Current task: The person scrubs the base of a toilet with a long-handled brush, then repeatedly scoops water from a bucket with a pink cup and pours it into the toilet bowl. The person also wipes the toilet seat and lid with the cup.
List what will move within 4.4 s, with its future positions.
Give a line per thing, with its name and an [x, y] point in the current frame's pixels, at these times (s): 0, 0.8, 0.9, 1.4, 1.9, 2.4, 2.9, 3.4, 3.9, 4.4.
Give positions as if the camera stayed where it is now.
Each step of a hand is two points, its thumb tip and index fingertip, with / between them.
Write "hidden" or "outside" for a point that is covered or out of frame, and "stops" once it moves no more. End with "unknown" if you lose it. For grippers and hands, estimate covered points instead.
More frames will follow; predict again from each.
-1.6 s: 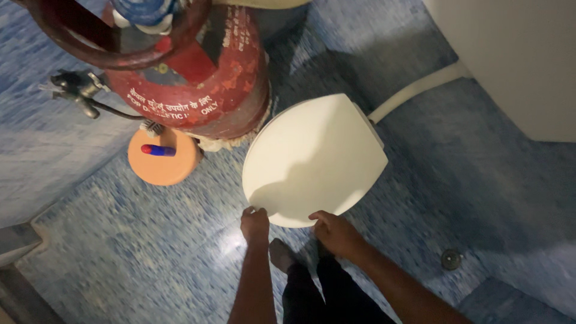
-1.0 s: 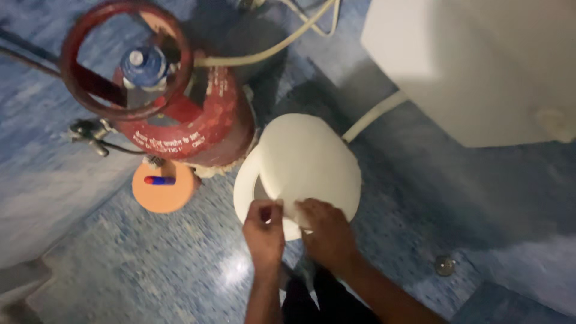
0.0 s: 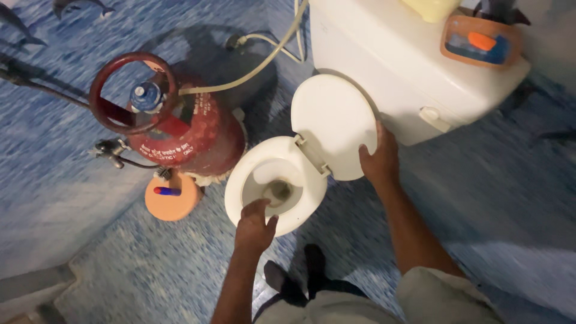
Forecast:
white toilet lid: [333, 126] [347, 166] stops
white flush handle: [434, 118] [434, 118] [423, 141] [425, 145] [443, 137] [452, 135] [450, 114] stops
left hand: [276, 218]/[268, 201] [280, 217]/[272, 195] [283, 217]/[279, 194] [281, 218]/[274, 193] [275, 215]/[269, 194] [268, 216]/[261, 195] [248, 200]/[240, 178] [248, 199]/[236, 174] stops
right hand: [361, 147]/[379, 121] [430, 137]/[410, 135] [436, 136]/[410, 133] [442, 140]/[421, 130] [458, 133]/[437, 121] [473, 132]/[447, 120] [301, 137]/[304, 126] [299, 161]/[301, 138] [306, 159]/[306, 136] [307, 157]/[308, 134]

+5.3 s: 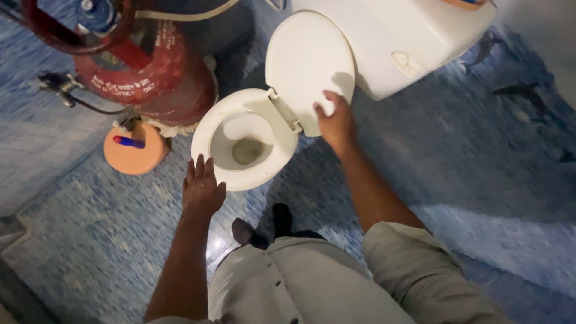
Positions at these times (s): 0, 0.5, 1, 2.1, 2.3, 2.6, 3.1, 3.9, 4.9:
white flush handle: [405, 63] [379, 56] [387, 47] [417, 48] [417, 48] [417, 48] [417, 48] [417, 48] hidden
left hand: [223, 185]/[209, 158] [224, 184]/[210, 157] [223, 184]/[207, 158] [220, 188]/[205, 163] [220, 188]/[204, 164] [219, 189]/[205, 164] [218, 189]/[203, 165] [215, 190]/[196, 169] [185, 287]/[158, 290]
right hand: [313, 104]/[324, 91] [367, 46]/[356, 63] [370, 44]/[367, 50] [332, 72]/[345, 40] [340, 71]/[355, 42] [345, 58]/[358, 39] [345, 58]/[345, 48] [350, 50]/[373, 17] [161, 230]/[144, 224]

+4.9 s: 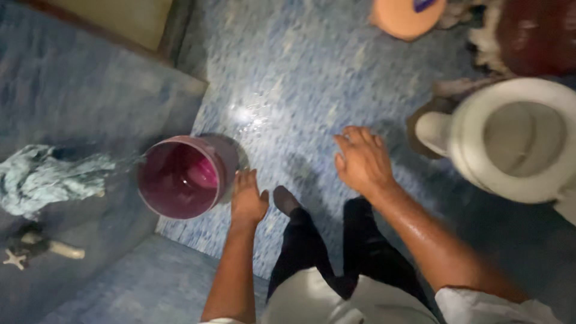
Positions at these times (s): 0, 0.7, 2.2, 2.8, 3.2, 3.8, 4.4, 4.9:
pink plastic cup: [203, 173] [169, 165] [154, 167] [252, 129] [333, 137] [443, 160] [495, 155] [549, 167]
left hand: [266, 191]/[253, 169] [187, 177]/[178, 175] [170, 197]/[168, 183] [239, 162]/[245, 149] [297, 140]/[312, 132] [409, 139]/[414, 142] [436, 125]/[439, 122] [479, 129]/[491, 117]
right hand: [338, 157]/[336, 137] [187, 163]/[181, 152] [187, 151]/[177, 139] [269, 119]/[265, 102] [353, 143]/[357, 122] [447, 183]/[467, 175] [488, 173]/[502, 164] [538, 191]/[541, 192]

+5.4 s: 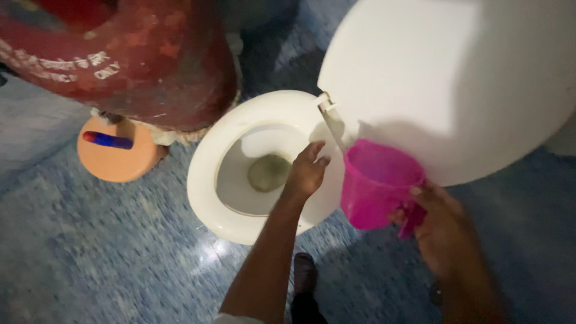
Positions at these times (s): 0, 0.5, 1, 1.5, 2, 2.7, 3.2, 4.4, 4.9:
pink plastic cup: [382, 186] [399, 217] [482, 182] [445, 179] [439, 211] [397, 222] [413, 218] [123, 323] outside
left hand: [328, 159]/[323, 143] [357, 162]/[353, 146] [405, 97]/[407, 78] [392, 128]/[388, 109] [373, 142]/[369, 121] [352, 174]/[358, 168] [338, 195]/[335, 182] outside/[166, 317] outside
right hand: [416, 189]/[404, 180] [434, 235]/[429, 226] [531, 227]/[521, 202] [485, 204]/[475, 188] [477, 253]/[471, 235] [420, 255]/[434, 230] [387, 253]/[388, 219] outside outside

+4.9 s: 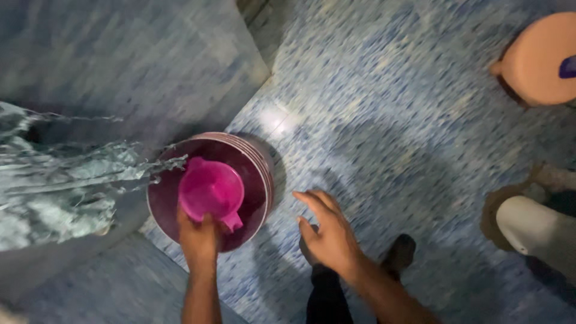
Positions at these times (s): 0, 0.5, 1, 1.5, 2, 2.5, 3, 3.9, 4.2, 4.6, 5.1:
pink plastic cup: [212, 192] [186, 162] [179, 166] [171, 152] [262, 133] [546, 156] outside outside outside outside outside
left hand: [208, 215]/[187, 199] [204, 163]/[186, 154] [195, 165]/[185, 162] [166, 171]/[151, 157] [258, 164]/[235, 133] [529, 192]/[499, 143] outside [566, 239]/[551, 243] outside outside outside
right hand: [300, 221]/[297, 193] [254, 156]/[248, 133] [271, 165]/[267, 146] [263, 158]/[259, 137] [313, 172]/[333, 138] [527, 192]/outside outside outside outside outside outside

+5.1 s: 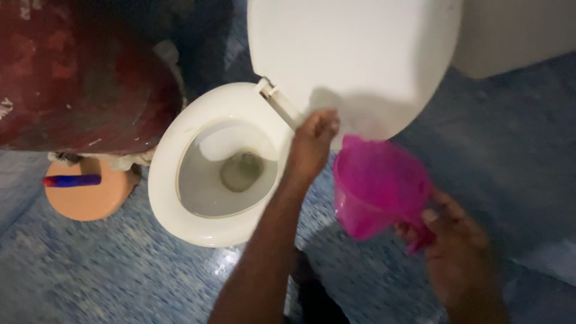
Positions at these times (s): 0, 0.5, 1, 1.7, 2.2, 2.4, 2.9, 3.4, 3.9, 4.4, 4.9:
white toilet lid: [353, 61] [353, 61] [353, 61] [353, 61] [338, 39] [332, 36] [297, 60] [230, 153] [239, 161] [236, 156] [236, 156]
pink plastic cup: [381, 187] [405, 211] [453, 130] [406, 186] [421, 223] [415, 224] [419, 216] [388, 204] [360, 197] [381, 213] [329, 180]
left hand: [333, 127]/[333, 114] [347, 147]/[343, 129] [361, 69]/[360, 47] [355, 131]/[349, 123] [410, 97]/[387, 104] [408, 97]/[392, 108] [375, 148]/[363, 156] [293, 224]/[294, 225] [265, 234]/[274, 231] [276, 234]/[274, 227] [281, 170]/[279, 146]
right hand: [426, 213]/[414, 195] [451, 230]/[440, 217] [534, 166]/[508, 139] [463, 215]/[452, 202] [467, 244]/[465, 229] [458, 244]/[458, 235] [460, 238]/[462, 227] [424, 226]/[429, 209] [394, 217]/[403, 200] [405, 226]/[422, 211] [350, 199]/[361, 171]

